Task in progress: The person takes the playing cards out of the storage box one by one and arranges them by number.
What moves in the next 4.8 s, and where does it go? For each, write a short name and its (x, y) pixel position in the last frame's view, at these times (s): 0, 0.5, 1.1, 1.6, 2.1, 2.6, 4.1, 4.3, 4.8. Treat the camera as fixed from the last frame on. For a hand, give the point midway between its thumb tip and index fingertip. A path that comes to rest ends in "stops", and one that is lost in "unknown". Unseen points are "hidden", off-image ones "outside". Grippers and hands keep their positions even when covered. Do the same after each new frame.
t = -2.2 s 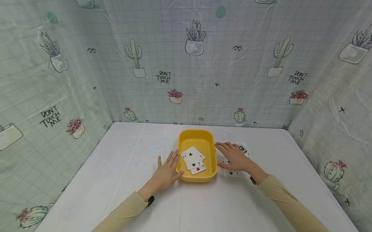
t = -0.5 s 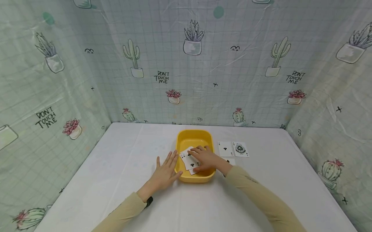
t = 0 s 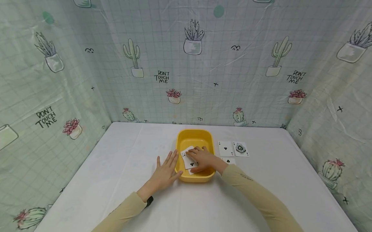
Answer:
two of clubs playing card: (190, 159) (190, 159) (190, 160) (191, 159) (193, 158) (197, 154) (231, 156) (235, 158) (245, 161)
right hand: (186, 162) (186, 162) (187, 161) (189, 161) (190, 159) (195, 155) (229, 158) (234, 159) (243, 162)

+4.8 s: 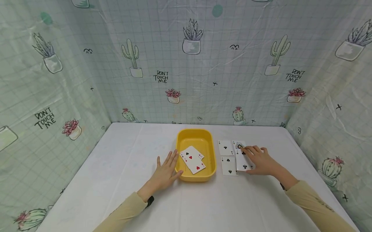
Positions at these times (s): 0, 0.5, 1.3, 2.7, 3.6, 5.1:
right hand: (243, 161) (247, 165) (246, 167) (236, 158) (217, 152) (192, 162)

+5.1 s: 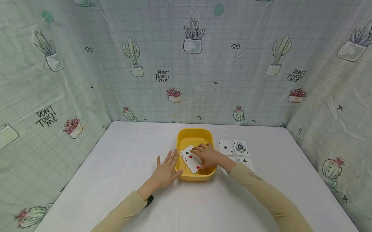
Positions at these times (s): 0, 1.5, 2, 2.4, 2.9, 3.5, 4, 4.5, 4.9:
two of hearts playing card: (194, 162) (195, 161) (196, 160) (197, 157) (205, 153) (217, 155) (226, 159) (237, 163) (245, 164)
right hand: (192, 162) (191, 163) (192, 162) (194, 158) (201, 155) (213, 156) (223, 160) (234, 162) (242, 164)

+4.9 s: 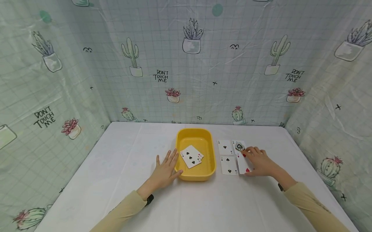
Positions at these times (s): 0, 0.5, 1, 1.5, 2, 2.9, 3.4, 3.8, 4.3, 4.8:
two of hearts playing card: (245, 163) (254, 165) (259, 166) (262, 166) stops
right hand: (242, 163) (251, 165) (256, 166) (259, 167) (260, 168) (259, 166) (251, 161) (239, 155) (227, 151) (217, 150)

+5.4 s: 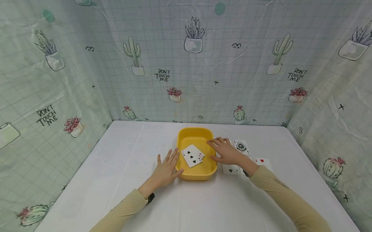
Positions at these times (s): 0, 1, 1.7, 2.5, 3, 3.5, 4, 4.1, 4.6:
right hand: (207, 150) (191, 159) (187, 160) (187, 160) (188, 159) stops

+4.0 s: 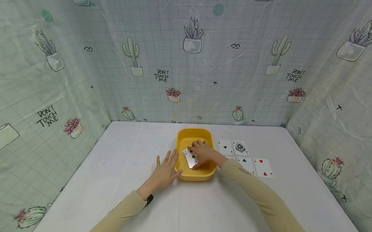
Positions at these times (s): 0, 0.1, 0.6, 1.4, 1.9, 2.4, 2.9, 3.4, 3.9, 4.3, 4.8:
three of spades playing card: (193, 157) (193, 157) (193, 156) (193, 153) (196, 151) (204, 150) (214, 154) (225, 160) (230, 173) (231, 181) (232, 188)
right hand: (188, 159) (188, 159) (188, 157) (189, 155) (192, 152) (199, 151) (209, 155) (221, 161) (223, 173) (223, 182) (224, 188)

